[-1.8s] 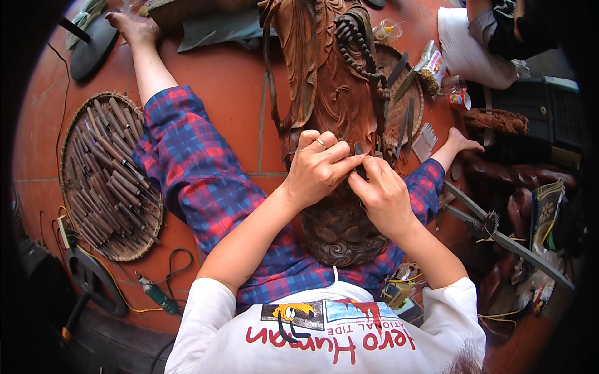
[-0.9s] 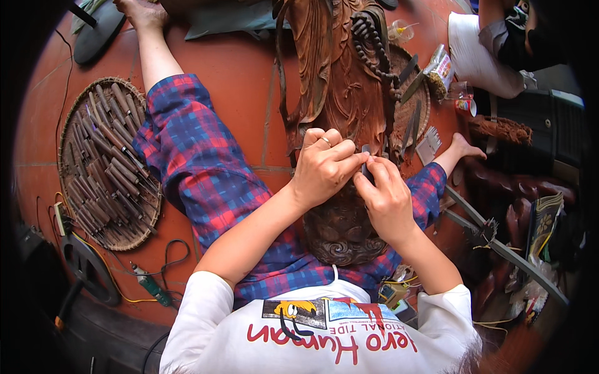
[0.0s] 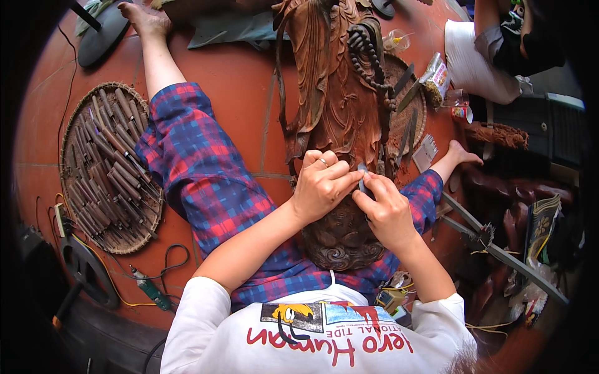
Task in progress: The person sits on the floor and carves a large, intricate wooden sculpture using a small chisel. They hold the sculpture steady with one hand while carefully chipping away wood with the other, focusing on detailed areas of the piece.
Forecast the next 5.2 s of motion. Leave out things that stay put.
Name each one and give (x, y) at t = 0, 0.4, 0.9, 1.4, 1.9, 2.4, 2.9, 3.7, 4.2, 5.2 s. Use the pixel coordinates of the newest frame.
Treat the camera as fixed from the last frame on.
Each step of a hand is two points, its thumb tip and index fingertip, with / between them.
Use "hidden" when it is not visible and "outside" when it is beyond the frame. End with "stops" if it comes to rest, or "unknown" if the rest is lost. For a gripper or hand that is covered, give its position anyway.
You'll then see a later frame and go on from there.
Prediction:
short flat steel scraper blade: (363, 183) (362, 177) (369, 195) (368, 194) (376, 191) (374, 195) (368, 197) (381, 232) (375, 228) (383, 220)
left hand: (357, 179)/(358, 171) (356, 178)/(359, 169) (353, 184)/(357, 172) (351, 185)/(360, 173) (355, 186)/(366, 171) (355, 189)/(366, 173) (351, 191)/(361, 174) (350, 219)/(367, 204) (338, 238)/(337, 217) (323, 207)/(319, 187)
right hand: (364, 199)/(360, 189) (365, 200)/(362, 189) (347, 200)/(364, 188) (355, 189)/(365, 191) (361, 187)/(373, 192) (359, 189)/(371, 194) (355, 191)/(366, 197) (355, 235)/(379, 229) (365, 227)/(371, 221) (378, 218)/(380, 209)

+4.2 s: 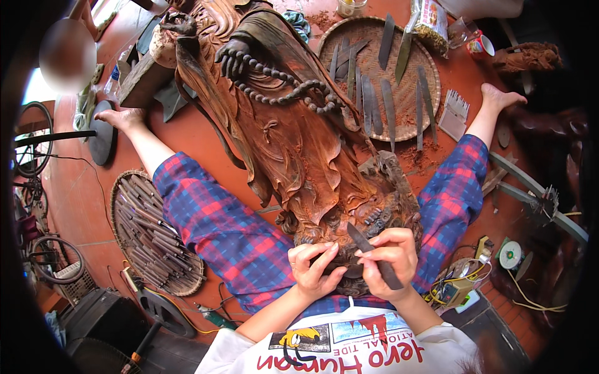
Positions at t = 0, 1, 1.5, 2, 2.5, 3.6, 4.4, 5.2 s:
short flat steel scraper blade: (374, 256) (381, 246) (380, 242) (349, 229) (334, 221) (402, 121) hidden (402, 110)
long narrow steel carving blade: hidden hidden hidden hidden hidden hidden (351, 69) (293, 279)
left hand: (347, 265)/(336, 246) (313, 241)/(303, 222) (295, 213)/(296, 215) (326, 239)/(320, 216) (326, 228)/(323, 206) (269, 202)/(271, 192) (267, 203)/(269, 196) (319, 227)/(313, 214)
right hand: (364, 256)/(366, 250) (376, 244)/(374, 235) (369, 243)/(379, 238) (334, 235)/(340, 233) (321, 221)/(323, 217) (390, 116)/(404, 114) (343, 73)/(349, 78) (277, 335)/(276, 312)

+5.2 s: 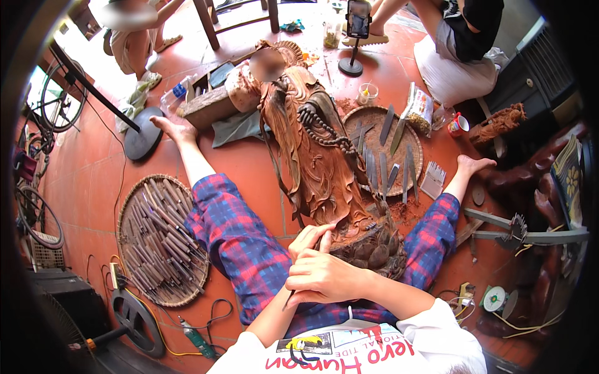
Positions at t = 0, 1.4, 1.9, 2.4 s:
long narrow steel carving blade: (311, 265) (321, 249) stops
left hand: (331, 234)/(328, 224) (331, 216)/(314, 208) stops
right hand: (292, 310)/(295, 288) (309, 294)/(322, 268) (310, 284)/(323, 267) (306, 283)/(320, 268)

